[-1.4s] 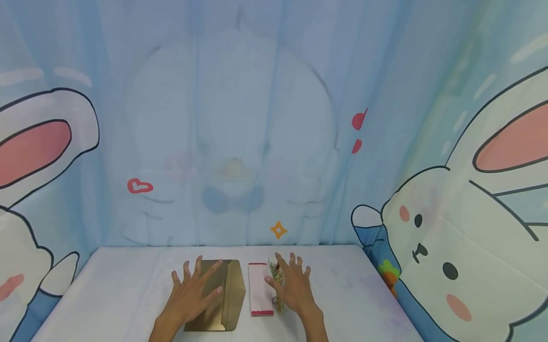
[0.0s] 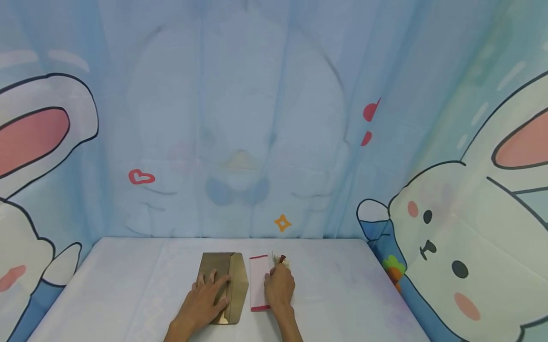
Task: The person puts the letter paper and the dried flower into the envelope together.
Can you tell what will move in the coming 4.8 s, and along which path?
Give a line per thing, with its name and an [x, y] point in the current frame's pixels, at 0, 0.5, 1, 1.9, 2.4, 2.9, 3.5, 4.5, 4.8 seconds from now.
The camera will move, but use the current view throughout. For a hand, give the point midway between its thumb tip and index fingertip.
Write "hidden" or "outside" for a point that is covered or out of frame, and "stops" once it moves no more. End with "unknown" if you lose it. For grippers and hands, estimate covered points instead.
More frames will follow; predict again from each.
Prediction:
white letter paper with red edges: [259, 283] [261, 283] [256, 278] [240, 285] [239, 284] [236, 285] [235, 285] stops
right hand: [284, 270] [288, 269] [283, 267] [269, 272] [266, 272] [264, 271] [261, 271] [258, 272] [256, 272]

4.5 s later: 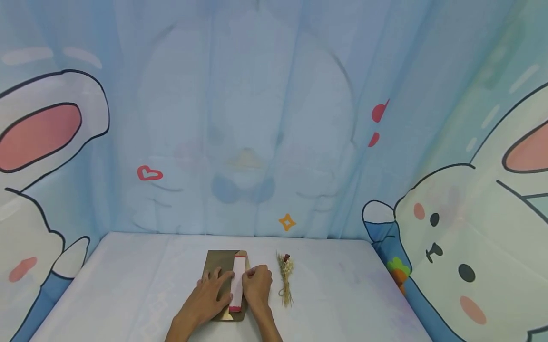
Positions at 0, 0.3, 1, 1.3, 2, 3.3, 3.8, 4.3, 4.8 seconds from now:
right hand: [262, 271] [260, 271] [255, 270] [255, 270] [253, 271] [281, 262] [301, 263] [303, 270] [302, 268]

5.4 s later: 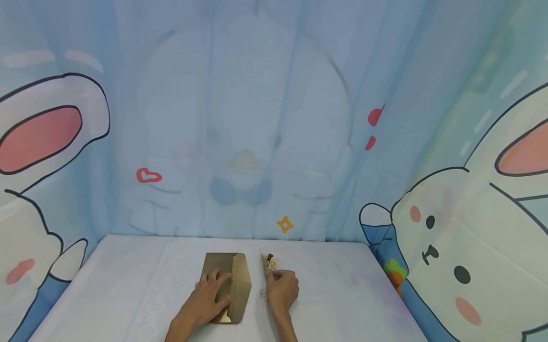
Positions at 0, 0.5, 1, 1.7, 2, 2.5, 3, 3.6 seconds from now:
small dried flower bouquet: [269, 275] [261, 275] [256, 276] [243, 279] [239, 280] [236, 282] stops
right hand: [286, 269] [278, 269] [274, 269] [261, 271] [257, 273] [250, 275] [256, 273] [249, 274]

